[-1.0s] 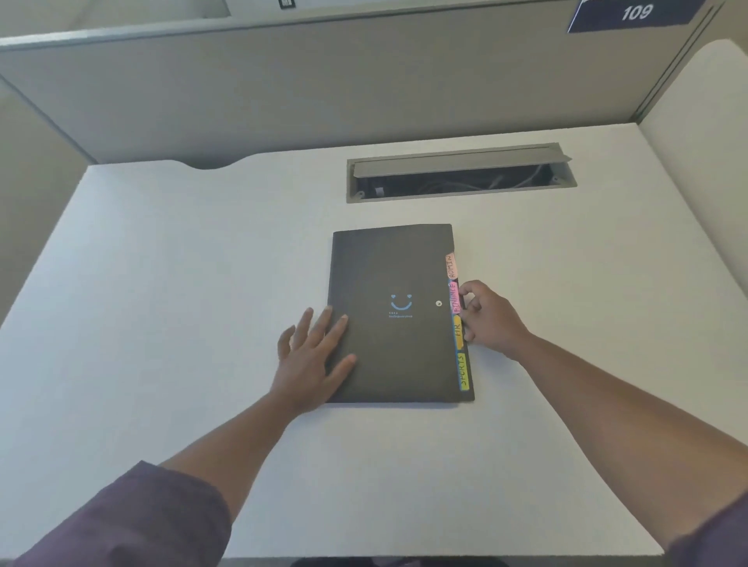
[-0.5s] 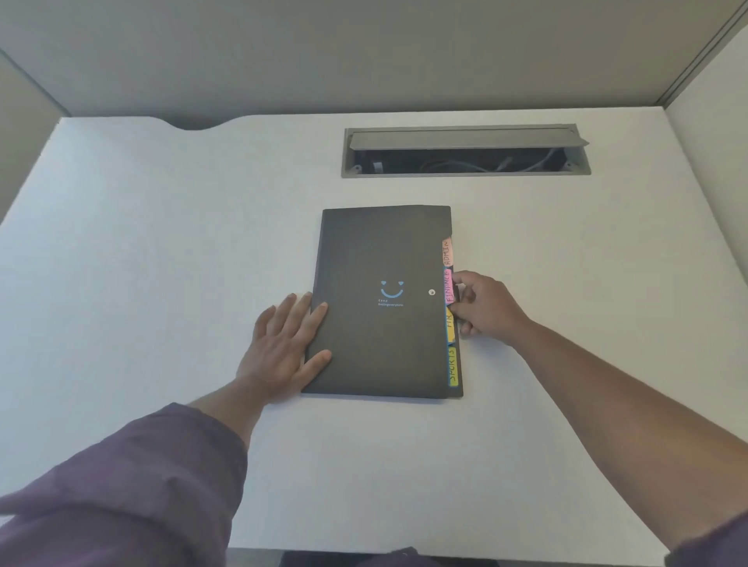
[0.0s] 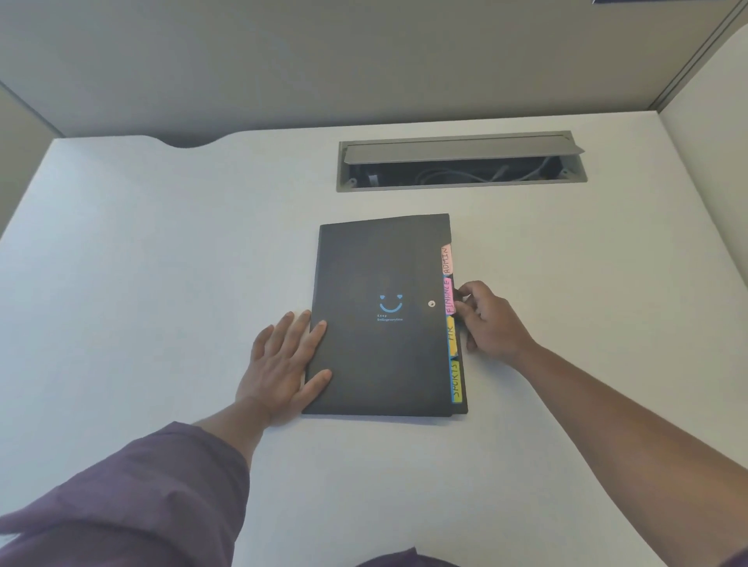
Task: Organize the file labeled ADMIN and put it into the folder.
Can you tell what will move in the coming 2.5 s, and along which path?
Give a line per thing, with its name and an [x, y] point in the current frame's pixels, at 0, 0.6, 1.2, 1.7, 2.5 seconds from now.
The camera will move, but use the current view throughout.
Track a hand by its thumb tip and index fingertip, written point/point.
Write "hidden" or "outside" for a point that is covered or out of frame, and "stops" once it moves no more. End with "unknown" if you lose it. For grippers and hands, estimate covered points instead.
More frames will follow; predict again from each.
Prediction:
right hand: [458, 303]/[461, 304] [451, 293]/[445, 301] [428, 301]/[458, 301] [428, 309]/[434, 302] [414, 371]/[441, 324]

